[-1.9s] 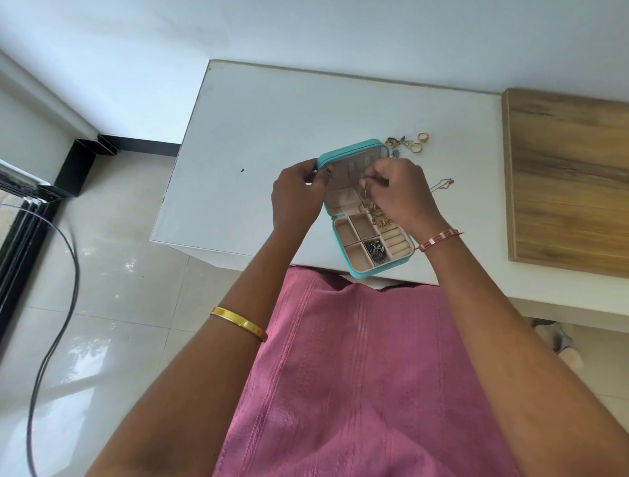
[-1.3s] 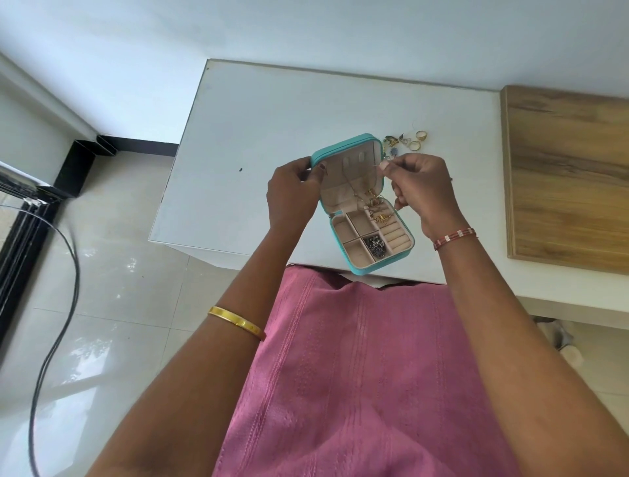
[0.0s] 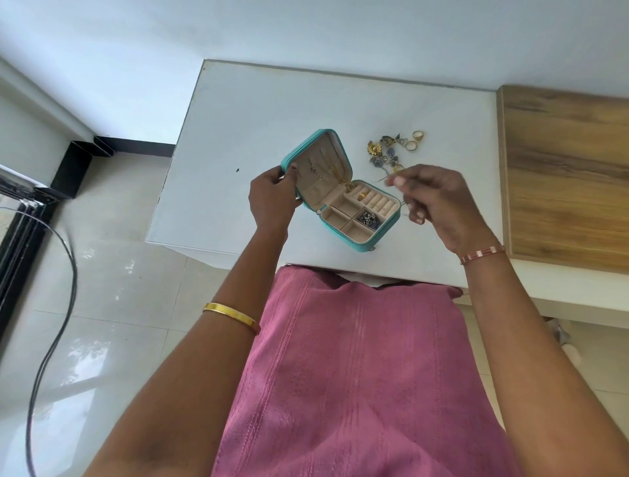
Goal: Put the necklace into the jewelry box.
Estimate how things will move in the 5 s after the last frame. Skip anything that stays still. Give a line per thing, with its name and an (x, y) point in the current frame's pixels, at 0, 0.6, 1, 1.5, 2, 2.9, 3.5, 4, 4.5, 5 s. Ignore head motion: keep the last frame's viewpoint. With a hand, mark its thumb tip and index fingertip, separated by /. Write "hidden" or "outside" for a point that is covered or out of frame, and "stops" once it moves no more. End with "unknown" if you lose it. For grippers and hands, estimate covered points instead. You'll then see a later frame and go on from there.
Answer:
turquoise jewelry box: (338, 192) (364, 210) (376, 218) (379, 221) (374, 213) (378, 213) (382, 218) (384, 220) (382, 228) (383, 228)
thin gold pendant necklace: (383, 179) (354, 180) (364, 181) (371, 183) (369, 190) (372, 187) (376, 190) (381, 193) (373, 184) (379, 186)
left hand: (290, 167)/(296, 168) (324, 168)/(330, 172) (337, 170)/(341, 174) (341, 172)/(344, 174) (334, 165)/(339, 170) (333, 165)/(338, 170) (340, 168)/(344, 172) (344, 170)/(346, 175) (350, 170)/(357, 185) (351, 168)/(359, 177)
right hand: (397, 183)/(388, 183) (351, 182)/(349, 185) (361, 161)/(362, 163) (372, 160)/(380, 165) (369, 189)/(375, 189) (375, 182)/(378, 185) (385, 180)/(380, 174) (381, 196)/(379, 190) (371, 171)/(366, 169) (380, 164)/(381, 161)

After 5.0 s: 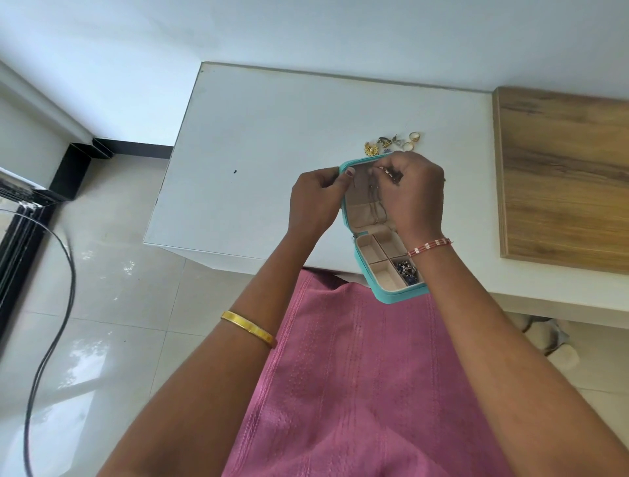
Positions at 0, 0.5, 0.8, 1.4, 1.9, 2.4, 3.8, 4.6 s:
turquoise jewelry box: (379, 228) (381, 232) (380, 229) (374, 215) (371, 209) (374, 211) (357, 224) (357, 225)
thin gold pendant necklace: (375, 187) (378, 190) (375, 194) (384, 193) (373, 198) (372, 202) (352, 214) (352, 214)
thin silver pendant necklace: (439, 181) (439, 181) (439, 181) (439, 181) (439, 181) (439, 181) (413, 207) (416, 214)
left hand: (347, 169)/(355, 178) (352, 171)/(359, 183) (346, 165)/(352, 180) (330, 159)/(340, 175) (324, 151)/(335, 167) (336, 151)/(338, 172) (338, 184)/(336, 171) (337, 195)/(331, 168)
right hand: (376, 165)/(377, 162) (385, 172)/(384, 177) (380, 181)/(381, 183) (386, 196)/(384, 184) (398, 212)/(389, 193) (387, 201)/(379, 196) (410, 214)/(409, 217) (426, 186)/(424, 190)

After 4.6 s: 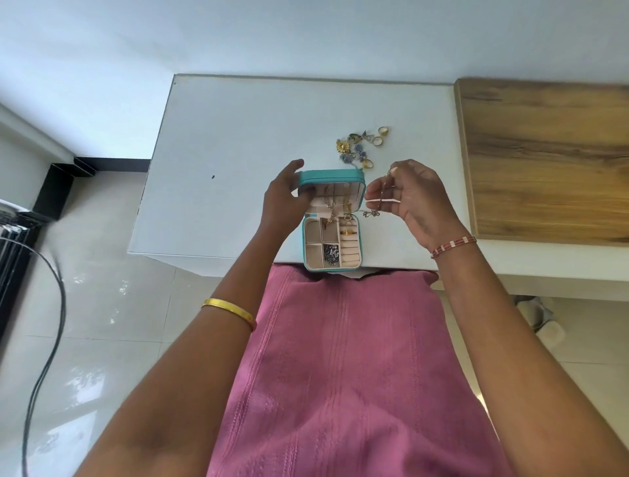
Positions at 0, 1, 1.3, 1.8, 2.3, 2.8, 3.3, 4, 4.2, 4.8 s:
turquoise jewelry box: (332, 217) (329, 285) stops
thin silver pendant necklace: (379, 200) (361, 209) (341, 231) (347, 231) (362, 220) (374, 198) (364, 214) (377, 178) (371, 186) (354, 218)
left hand: (310, 190)/(303, 165) (342, 217)/(349, 212) (328, 207)/(337, 205) (326, 202)/(340, 206) (323, 219)/(329, 218) (312, 208)/(315, 217) (335, 215)/(350, 208) (295, 189)/(295, 210) (278, 191)/(282, 193) (304, 184)/(309, 173)
right hand: (389, 174)/(386, 177) (368, 195)/(361, 202) (340, 227)/(336, 226) (345, 228)/(346, 221) (390, 199)/(379, 202) (431, 184)/(419, 181) (376, 172)/(379, 192) (428, 161)/(426, 172) (417, 171)/(416, 187) (365, 206)/(363, 208)

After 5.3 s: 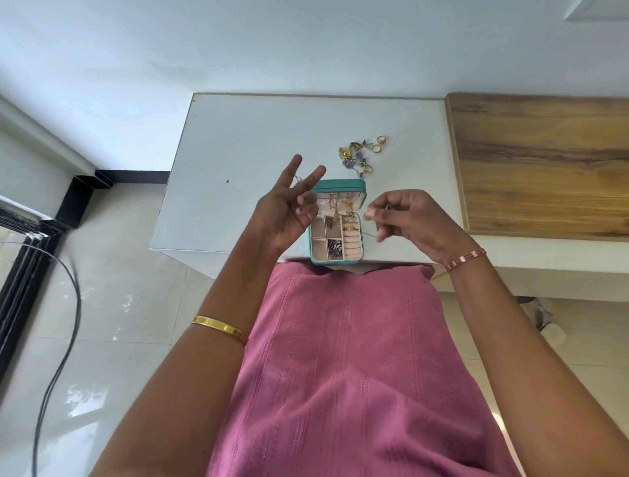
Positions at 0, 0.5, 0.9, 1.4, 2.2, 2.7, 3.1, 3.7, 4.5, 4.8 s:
thin silver pendant necklace: (352, 218) (347, 172) (338, 181) (333, 181) (328, 225) (328, 210) (341, 202) (331, 188) (329, 181) (333, 196)
left hand: (307, 191)/(305, 160) (318, 185)/(325, 173) (305, 203)/(314, 192) (298, 181)/(311, 182) (307, 183)/(321, 186) (335, 204)/(346, 209) (333, 191)/(350, 213) (322, 172)/(364, 181) (306, 186)/(313, 192) (324, 216)/(339, 211)
right hand: (365, 214)/(363, 216) (392, 163)/(384, 160) (375, 143)/(370, 138) (374, 153)/(369, 149) (321, 238)/(323, 244) (326, 194)/(330, 202) (338, 188)/(344, 187) (343, 178)/(321, 210) (349, 181)/(343, 181) (336, 181)/(329, 189)

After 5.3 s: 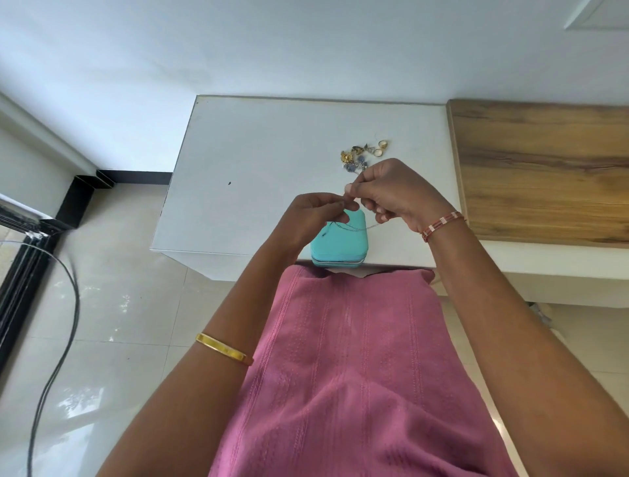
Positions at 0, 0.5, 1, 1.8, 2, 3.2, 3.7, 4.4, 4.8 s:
turquoise jewelry box: (339, 236) (339, 236) (339, 236) (340, 232) (342, 227) (333, 204) (328, 202) (340, 211) (341, 210)
thin silver pendant necklace: (349, 224) (348, 184) (353, 199) (361, 214) (359, 216) (324, 203) (323, 204) hidden hidden
left hand: (348, 207)/(357, 209) (329, 202)/(336, 205) (324, 223)/(338, 217) (326, 257)/(330, 216) (332, 238)/(329, 208) (317, 171)/(324, 185) (316, 170)/(324, 181) (320, 178)/(326, 192) (321, 182)/(327, 196)
right hand: (346, 187)/(349, 199) (377, 154)/(383, 171) (356, 167)/(351, 180) (357, 189)/(351, 199) (358, 190)/(351, 196) (315, 189)/(310, 193) (321, 182)/(320, 187) (325, 186)/(323, 188) (326, 182)/(326, 188)

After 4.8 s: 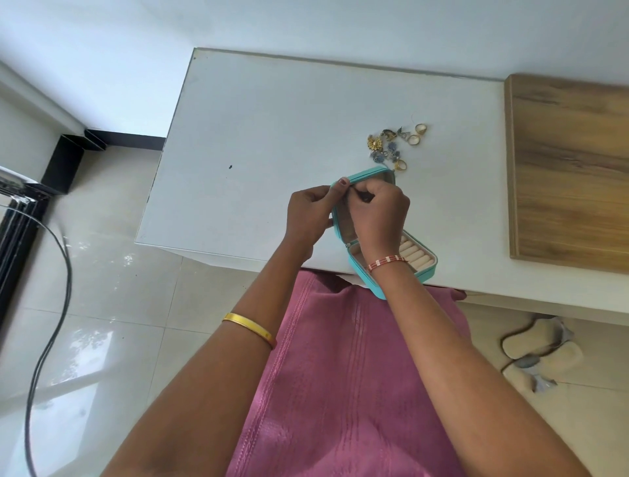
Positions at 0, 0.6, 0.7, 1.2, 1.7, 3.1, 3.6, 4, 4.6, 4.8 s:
turquoise jewelry box: (374, 234) (370, 237) (370, 237) (371, 237) (371, 236) (367, 229) (368, 226) (368, 226) (366, 226) (363, 223)
thin silver pendant necklace: hidden (356, 214) (356, 215) (358, 216) (355, 222) (414, 226) (424, 230) (421, 249) (401, 235) (404, 225)
left hand: (344, 180)/(350, 198) (341, 180)/(346, 192) (340, 181)/(346, 192) (342, 180)/(347, 192) (341, 178)/(346, 191) (332, 173)/(338, 188) (331, 171)/(337, 185) (330, 171)/(337, 186) (330, 172)/(337, 183) (332, 166)/(338, 178)
right hand: (350, 181)/(350, 187) (356, 194)/(359, 194) (361, 195)/(364, 193) (365, 203)/(365, 202) (358, 224)/(360, 235) (456, 218)/(457, 228) (451, 204)/(451, 227) (415, 231)/(414, 234) (403, 238)/(403, 248) (402, 227)/(410, 243)

